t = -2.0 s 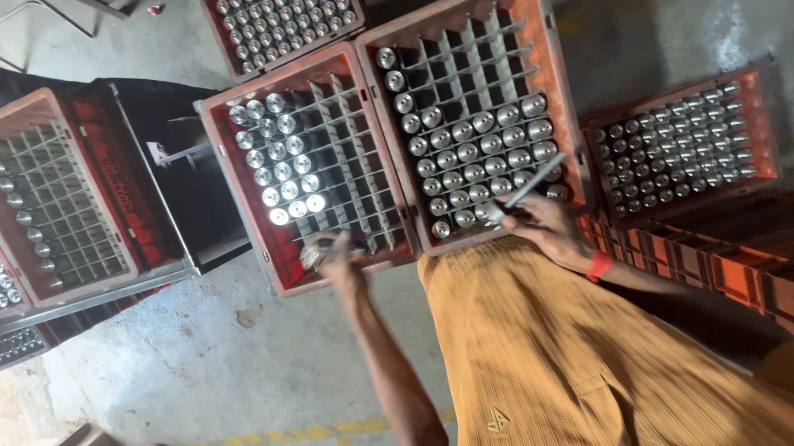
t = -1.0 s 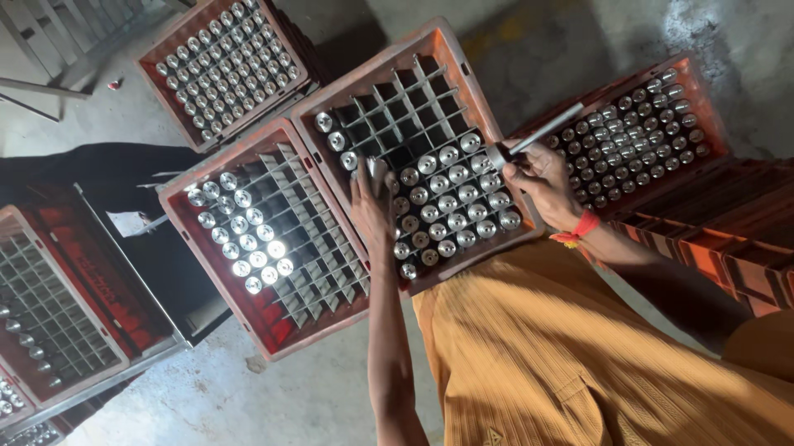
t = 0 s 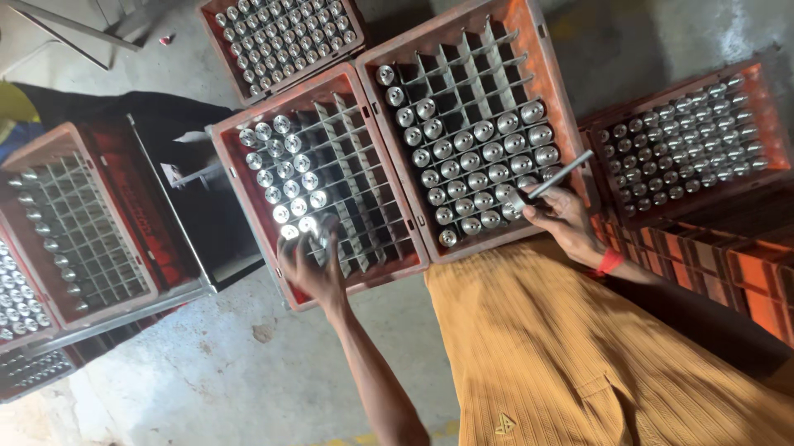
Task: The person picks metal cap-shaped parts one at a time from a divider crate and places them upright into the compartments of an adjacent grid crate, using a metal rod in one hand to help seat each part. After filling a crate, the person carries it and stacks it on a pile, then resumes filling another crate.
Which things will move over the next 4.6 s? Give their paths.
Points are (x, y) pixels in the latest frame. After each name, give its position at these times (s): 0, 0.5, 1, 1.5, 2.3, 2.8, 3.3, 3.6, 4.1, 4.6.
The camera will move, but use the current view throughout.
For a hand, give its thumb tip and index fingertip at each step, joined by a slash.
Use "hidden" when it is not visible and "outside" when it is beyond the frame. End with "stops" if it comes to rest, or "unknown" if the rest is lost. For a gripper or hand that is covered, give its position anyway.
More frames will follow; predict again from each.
metal rod tool with round head: (551, 181) (513, 191) (529, 178) (571, 143) (554, 175) (504, 189) (532, 169) (579, 124) (570, 155) (557, 153)
shiny metal cap: (325, 225) (466, 236) (490, 225) (412, 97) (409, 97) (409, 97) (409, 97) (410, 95) (412, 92) (414, 90)
shiny metal cap: (306, 224) (306, 224) (306, 224) (306, 224) (307, 236) (469, 238) (493, 220) (406, 108) (409, 66) (409, 66)
left hand: (335, 236)/(310, 230) (482, 234)/(470, 225) (507, 235)/(490, 220) (400, 132)/(405, 101) (313, 247)/(290, 248) (486, 238)/(469, 230) (506, 227)/(487, 212) (414, 119)/(385, 100) (408, 126)/(397, 101) (400, 80)/(394, 40)
right hand: (524, 213)/(523, 191) (497, 229)/(488, 202) (516, 214)/(505, 190) (540, 171)/(542, 151) (531, 204)/(531, 183) (493, 228)/(482, 204) (520, 207)/(512, 181) (546, 154)/(546, 136) (543, 182)/(540, 164) (530, 185)/(530, 165)

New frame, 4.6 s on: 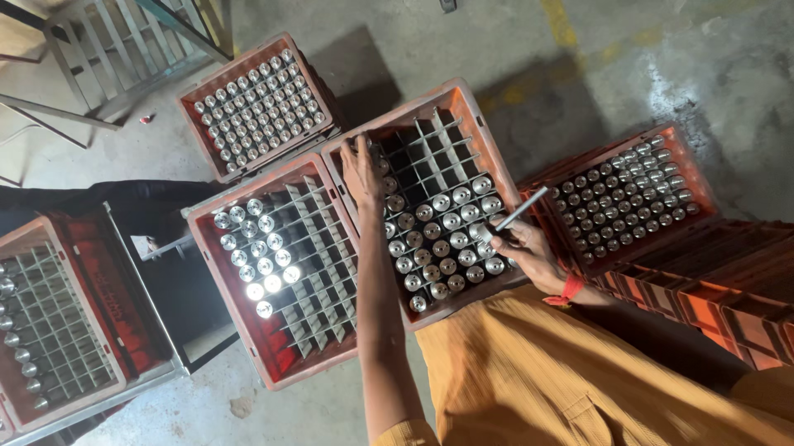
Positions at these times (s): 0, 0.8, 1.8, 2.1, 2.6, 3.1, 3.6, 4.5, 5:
metal rod tool with round head: (512, 214) (504, 234) (493, 257) (533, 189) (535, 219) (513, 234) (470, 254) (538, 193) (534, 217)
shiny metal cap: (264, 310) (266, 306) (477, 296) (426, 235) (415, 194) stops
shiny metal cap: (292, 274) (292, 274) (292, 274) (292, 274) (292, 274) (294, 276) (415, 298) (432, 195) (434, 185)
left hand: (366, 157)/(357, 124) (281, 304)/(258, 303) (494, 307)/(483, 290) (438, 241)/(410, 228) (375, 245)/(372, 235) (307, 275)/(283, 273) (433, 292)/(422, 282) (436, 210)/(418, 186) (362, 263)/(356, 248)
right hand: (491, 245)/(490, 226) (488, 262)/(485, 243) (494, 301)/(477, 277) (511, 221)/(507, 203) (511, 247)/(510, 228) (494, 262)/(491, 243) (462, 291)/(451, 268) (512, 224)/(511, 204) (513, 246)/(510, 226)

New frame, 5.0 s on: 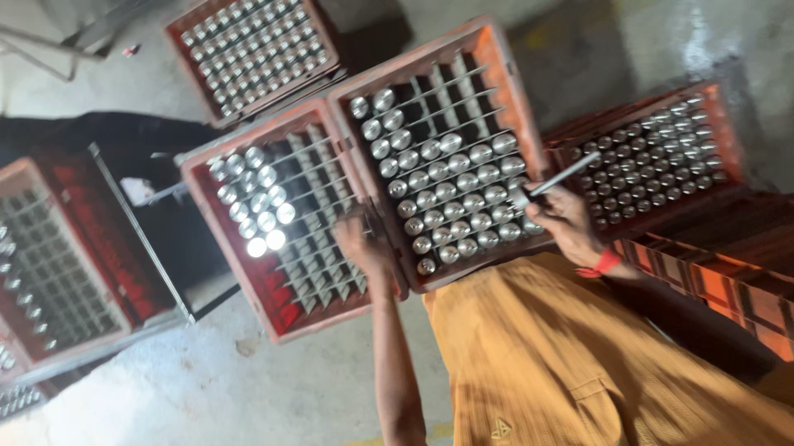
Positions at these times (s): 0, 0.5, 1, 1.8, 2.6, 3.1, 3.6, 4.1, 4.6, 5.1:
metal rod tool with round head: (553, 180) (527, 193) (491, 217) (569, 137) (551, 178) (503, 204) (499, 221) (586, 134) (585, 174) (553, 196)
shiny metal cap: (275, 239) (278, 239) (413, 253) (461, 162) (471, 132) stops
shiny metal cap: (257, 247) (257, 247) (257, 247) (257, 247) (258, 245) (344, 261) (472, 246) (480, 142) (494, 121) (494, 121)
shiny metal cap: (285, 213) (285, 213) (285, 213) (285, 213) (285, 213) (285, 213) (285, 213) (285, 213) (285, 213) (276, 252)
left hand: (368, 221)/(362, 205) (290, 232)/(268, 230) (438, 240)/(424, 244) (466, 176)/(444, 151) (268, 232)/(252, 234) (373, 239)/(368, 244) (476, 251)/(463, 236) (478, 159)/(463, 130) (324, 208)/(313, 195) (291, 241)/(263, 241)
right hand: (528, 210)/(525, 188) (505, 225)/(503, 202) (480, 254)/(473, 224) (533, 166)/(534, 145) (521, 207)/(522, 191) (482, 237)/(476, 216) (486, 253)/(480, 227) (547, 160)/(550, 143) (555, 196)/(554, 181) (526, 223)/(525, 204)

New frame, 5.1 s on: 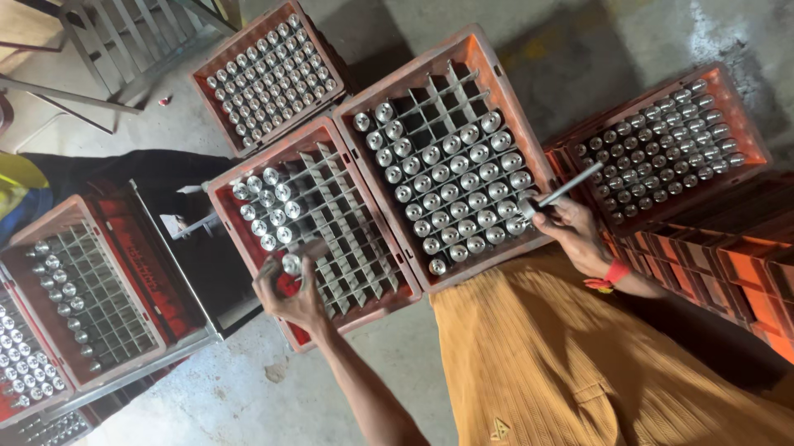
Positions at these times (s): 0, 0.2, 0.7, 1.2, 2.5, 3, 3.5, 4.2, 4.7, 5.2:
metal rod tool with round head: (560, 191) (516, 201) (509, 226) (564, 146) (515, 198) (516, 225) (570, 147) (557, 158) (523, 192) (509, 225)
shiny metal cap: (294, 263) (364, 245) (485, 258) (424, 161) (420, 136) stops
shiny metal cap: (284, 234) (284, 234) (284, 234) (284, 234) (390, 251) (494, 259) (444, 132) (440, 126) stops
shiny metal cap: (268, 242) (268, 242) (268, 242) (268, 242) (268, 242) (268, 242) (268, 242) (269, 245) (348, 268) (488, 256)
left hand: (308, 253)/(282, 255) (394, 237)/(391, 244) (505, 265)/(489, 245) (433, 171)/(409, 152) (413, 240)/(407, 245) (516, 268)/(500, 250) (446, 144)/(442, 114) (287, 235)/(260, 241) (370, 251)/(367, 257) (507, 267)/(493, 245)
right hand: (536, 219)/(533, 202) (497, 232)/(491, 217) (504, 260)/(490, 236) (531, 177)/(529, 157) (501, 234)/(492, 215) (514, 265)/(499, 239) (538, 177)/(538, 159) (529, 191)/(530, 171) (506, 226)/(499, 208) (505, 259)/(494, 235)

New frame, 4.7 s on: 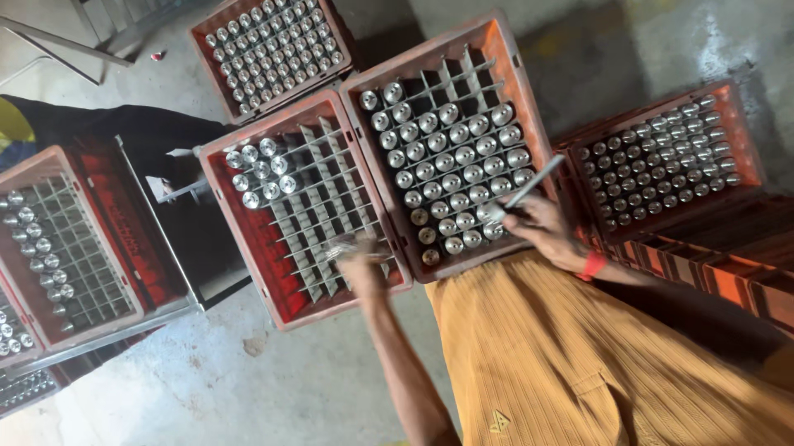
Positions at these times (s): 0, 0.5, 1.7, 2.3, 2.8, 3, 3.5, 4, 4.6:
metal rod tool with round head: (524, 190) (507, 222) (564, 166) (509, 180) (498, 205) (520, 173) (570, 152) (574, 162) (523, 187)
shiny metal cap: (340, 250) (484, 251) (469, 103) stops
shiny metal cap: (287, 183) (287, 183) (289, 188) (389, 211) (478, 234) (479, 221) (499, 97) stops
shiny metal cap: (270, 190) (270, 190) (270, 190) (270, 190) (270, 190) (270, 190) (270, 190) (271, 193) (334, 237)
left hand: (362, 235)/(359, 241) (499, 263)/(488, 240) (305, 188)/(279, 180) (411, 208)/(407, 204) (491, 241)/(477, 225) (490, 230)/(474, 214) (471, 134)/(476, 108) (293, 190)/(256, 187) (349, 219)/(341, 221)
right hand: (503, 223)/(498, 203) (499, 256)/(490, 230) (537, 196)/(535, 179) (488, 214)/(482, 194) (490, 240)/(480, 214) (501, 208)/(496, 187) (537, 178)/(540, 159) (546, 187)/(546, 170) (504, 219)/(499, 199)

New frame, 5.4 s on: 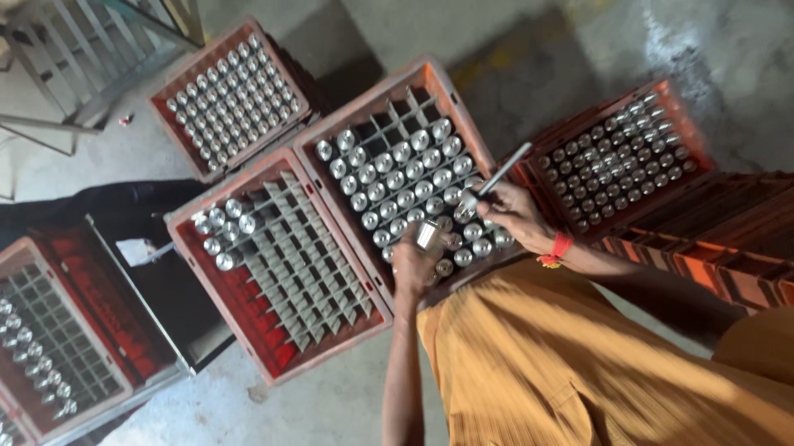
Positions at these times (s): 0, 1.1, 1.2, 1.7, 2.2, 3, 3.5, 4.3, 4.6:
metal rod tool with round head: (496, 177) (511, 180) (516, 185) (464, 208) (490, 191) (509, 177) (511, 181) (464, 204) (465, 226)
shiny metal cap: (427, 234) (369, 143) (369, 143) (369, 143) (369, 143) (368, 151) (374, 146) stops
shiny metal cap: (225, 261) (228, 260) (227, 267) (429, 262) (449, 246) (353, 162) (394, 134) stops
shiny metal cap: (247, 224) (247, 224) (247, 224) (247, 224) (247, 224) (247, 224) (251, 225) (400, 250) (444, 260)
left hand: (445, 234)/(417, 218) (247, 253)/(220, 253) (243, 264)/(212, 267) (448, 262)/(436, 253) (472, 250)/(461, 234) (344, 155)/(348, 149) (264, 213)/(234, 214) (425, 238)/(417, 240) (468, 261)/(448, 247)
right hand: (476, 209)/(472, 192) (492, 215)/(487, 196) (498, 220)/(495, 201) (456, 251)/(445, 225) (479, 228)/(470, 206) (488, 210)/(485, 193) (491, 214)/(487, 196) (454, 244)/(443, 221) (461, 260)/(450, 237)

